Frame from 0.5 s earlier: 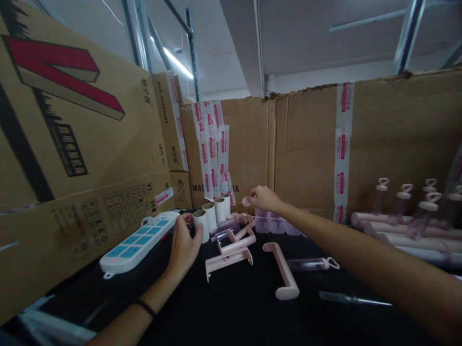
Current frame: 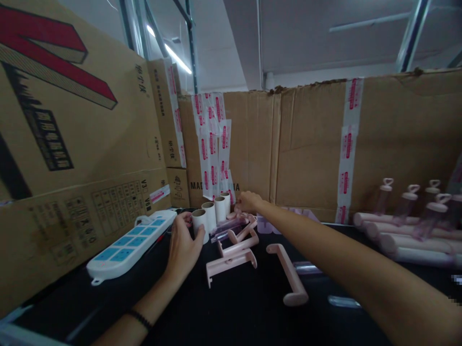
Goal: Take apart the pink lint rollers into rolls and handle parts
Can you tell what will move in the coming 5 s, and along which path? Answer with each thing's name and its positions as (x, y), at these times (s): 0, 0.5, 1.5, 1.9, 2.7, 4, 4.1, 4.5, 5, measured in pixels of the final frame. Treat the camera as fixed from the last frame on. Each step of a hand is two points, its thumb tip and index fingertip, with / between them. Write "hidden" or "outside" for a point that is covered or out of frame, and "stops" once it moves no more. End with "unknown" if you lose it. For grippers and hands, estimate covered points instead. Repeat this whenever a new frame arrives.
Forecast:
pink lint roller frame with clear heart-loop handle: (292, 269) (292, 269) (287, 260) (280, 217) (256, 223) (291, 295) (291, 296) (292, 304) (295, 316)
left hand: (202, 225)/(193, 215) (200, 222)/(190, 213) (283, 230)/(298, 225) (289, 228)/(284, 221) (262, 208)/(273, 221) (335, 292)/(311, 289) (334, 286)/(314, 285) unknown
right hand: (238, 207)/(240, 203) (247, 196)/(249, 194) (323, 267)/(319, 257) (307, 243)/(309, 237) (305, 299)/(299, 287) (333, 282)/(318, 248) (338, 280)/(325, 240) (339, 249)/(331, 230) (330, 263)/(323, 265)

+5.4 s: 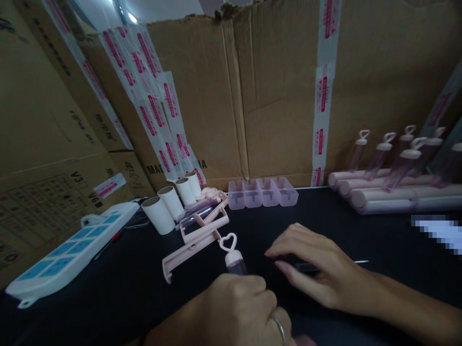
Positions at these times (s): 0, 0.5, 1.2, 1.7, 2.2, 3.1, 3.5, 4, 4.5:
pink lint roller frame with clear heart-loop handle: (238, 272) (263, 320) (217, 225) (222, 221) (220, 218) (225, 224) (233, 227) (245, 223) (262, 234)
clear-handled screwdriver: (315, 266) (315, 266) (315, 266) (315, 266) (315, 266) (315, 266) (318, 262) (338, 180) (344, 201)
right hand: (283, 269)/(270, 264) (278, 282)/(252, 280) (277, 226)/(273, 234) (275, 232)/(279, 240) (274, 242)/(277, 244) (290, 239)/(291, 240) (311, 266)/(306, 258) (351, 173)/(353, 169) (363, 202)/(368, 189)

